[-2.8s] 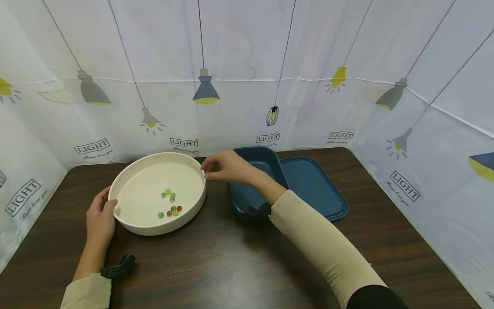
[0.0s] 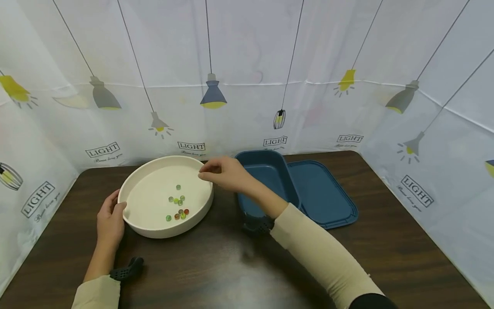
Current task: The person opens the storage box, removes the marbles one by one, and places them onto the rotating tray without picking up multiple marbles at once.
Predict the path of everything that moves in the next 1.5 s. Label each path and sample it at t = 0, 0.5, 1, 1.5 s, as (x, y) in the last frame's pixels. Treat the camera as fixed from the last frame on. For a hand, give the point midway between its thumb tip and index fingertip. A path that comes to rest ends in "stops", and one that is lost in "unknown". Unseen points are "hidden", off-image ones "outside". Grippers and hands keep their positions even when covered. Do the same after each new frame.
right hand: (208, 175) (257, 208) (267, 212) unknown

